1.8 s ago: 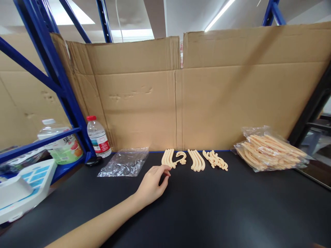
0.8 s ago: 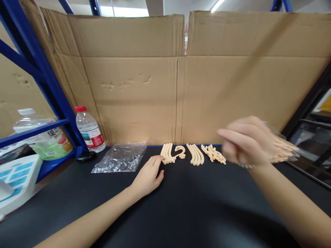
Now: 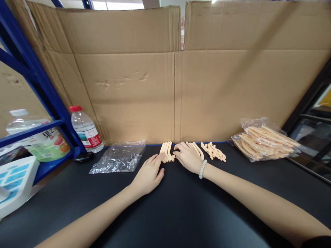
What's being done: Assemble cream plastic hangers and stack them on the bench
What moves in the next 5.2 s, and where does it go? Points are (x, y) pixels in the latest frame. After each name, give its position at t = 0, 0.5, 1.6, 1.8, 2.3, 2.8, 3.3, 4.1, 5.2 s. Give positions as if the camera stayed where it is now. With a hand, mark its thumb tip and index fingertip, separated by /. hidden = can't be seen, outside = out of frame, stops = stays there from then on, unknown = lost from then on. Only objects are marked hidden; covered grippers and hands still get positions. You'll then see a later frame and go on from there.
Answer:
cream plastic hanger hook: (182, 144) (183, 139) (187, 163) (189, 159) (196, 161) (198, 166) (191, 167) (203, 169) (196, 170)
cream plastic hanger arm: (162, 149) (162, 149) (158, 158) (150, 158) (162, 158) (166, 170) (166, 180) (164, 179) (168, 183)
left hand: (162, 168)/(166, 156) (160, 168)/(166, 160) (152, 166)/(154, 168) (145, 164)/(149, 163) (169, 165)/(170, 167) (183, 180)/(175, 177) (186, 187)/(178, 185) (184, 183)/(175, 183) (189, 190)/(180, 190)
right hand: (177, 155)/(175, 157) (182, 140)/(179, 141) (187, 179)/(186, 174) (188, 180)/(193, 177) (189, 177)/(191, 171) (189, 180)/(188, 179) (189, 182)/(188, 184) (190, 181)/(193, 180) (187, 187)/(190, 187)

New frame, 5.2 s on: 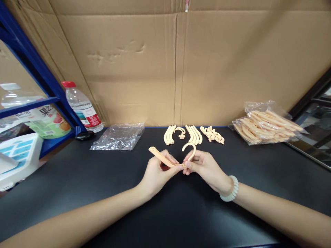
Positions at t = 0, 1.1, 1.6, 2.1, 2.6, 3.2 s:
cream plastic hanger hook: (192, 148) (183, 139) (180, 137) (180, 147) (181, 149) (176, 156)
cream plastic hanger arm: (164, 160) (159, 146) (157, 145) (165, 149) (165, 151) (165, 154)
cream plastic hanger arm: (190, 134) (190, 134) (196, 132) (194, 138) (190, 143) (192, 149)
left hand: (184, 165)/(175, 166) (178, 155)/(171, 153) (177, 153)/(170, 152) (183, 164)/(176, 159) (184, 167)/(180, 164) (184, 168)/(181, 166)
right hand: (182, 163)/(186, 163) (190, 143)/(184, 139) (198, 133)/(192, 133) (194, 149)/(194, 138) (186, 159)/(183, 156) (185, 161)/(182, 159)

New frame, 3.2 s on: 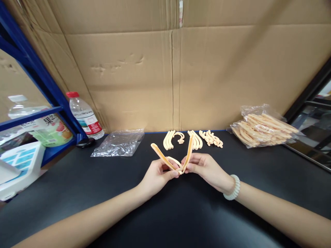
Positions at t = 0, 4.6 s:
cream plastic hanger hook: (175, 161) (185, 149)
cream plastic hanger arm: (189, 154) (201, 163)
left hand: (183, 173)/(181, 171) (160, 164)/(162, 160)

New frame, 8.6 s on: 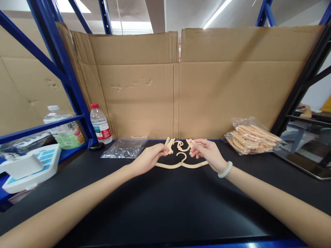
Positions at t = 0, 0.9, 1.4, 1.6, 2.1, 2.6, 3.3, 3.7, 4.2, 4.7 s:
cream plastic hanger hook: (183, 149) (185, 158) (192, 155) (191, 155) (186, 155) (188, 155) (189, 159) (186, 158) (183, 155) (182, 154)
cream plastic hanger arm: (167, 144) (170, 157) (164, 165) (163, 164) (166, 167) (166, 170) (165, 167) (167, 163) (162, 159) (161, 159)
left hand: (163, 153)/(169, 155) (173, 166)/(173, 161) (176, 170)/(172, 169) (175, 169)/(172, 169) (175, 172)/(174, 171) (178, 175)/(175, 174) (178, 172)/(172, 172) (183, 177)/(177, 171) (180, 170)/(180, 169) (179, 170)/(179, 169)
right hand: (192, 142)/(189, 144) (186, 164)/(185, 164) (185, 168)/(184, 159) (185, 166)/(184, 168) (184, 167)/(183, 171) (184, 167)/(185, 171) (182, 171)/(183, 174) (180, 173)/(180, 175) (192, 153)/(188, 152) (193, 152)/(190, 155)

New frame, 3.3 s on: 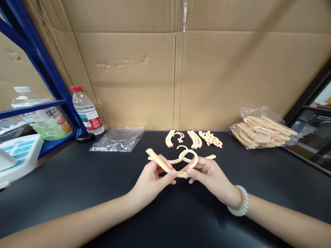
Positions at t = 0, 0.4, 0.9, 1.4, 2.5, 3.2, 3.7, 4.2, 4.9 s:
cream plastic hanger hook: (193, 156) (188, 154) (185, 149) (185, 149) (173, 155) (172, 168) (173, 164) (171, 147) (186, 144)
cream plastic hanger arm: (163, 165) (165, 161) (159, 155) (159, 155) (156, 161) (159, 166) (157, 164) (152, 156) (167, 164)
cream plastic hanger arm: (192, 139) (192, 139) (192, 139) (192, 137) (192, 142) (190, 160) (186, 164) (196, 164) (201, 162)
left hand: (180, 172)/(171, 170) (186, 177)/(177, 169) (181, 169)/(181, 166) (181, 168)/(181, 166) (182, 174)/(176, 170) (184, 184)/(180, 180) (181, 179)/(176, 176) (175, 164)/(171, 164) (158, 162)/(158, 163)
right hand: (184, 170)/(185, 172) (182, 173)/(182, 174) (194, 146)/(190, 145) (195, 145)/(191, 149) (192, 160)/(189, 154) (183, 177)/(182, 177) (182, 181)/(180, 178) (192, 168)/(193, 163) (212, 160)/(210, 161)

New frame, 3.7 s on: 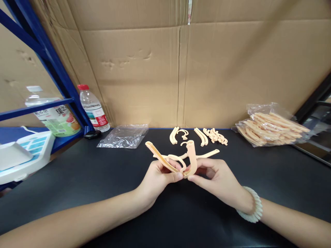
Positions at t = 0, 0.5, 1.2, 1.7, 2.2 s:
cream plastic hanger hook: (178, 161) (176, 144) (191, 142) stops
cream plastic hanger arm: (162, 160) (157, 152) (172, 161) (171, 162) (173, 160)
cream plastic hanger arm: (193, 159) (202, 160) (207, 159) stops
left hand: (187, 175)/(181, 172) (180, 160)/(176, 160) (163, 159)/(163, 159) (161, 162)/(163, 162) (161, 157)/(163, 159)
right hand: (188, 177)/(185, 174) (197, 165)/(198, 160) (217, 157)/(215, 159) (215, 159)/(213, 157) (217, 156)/(214, 157)

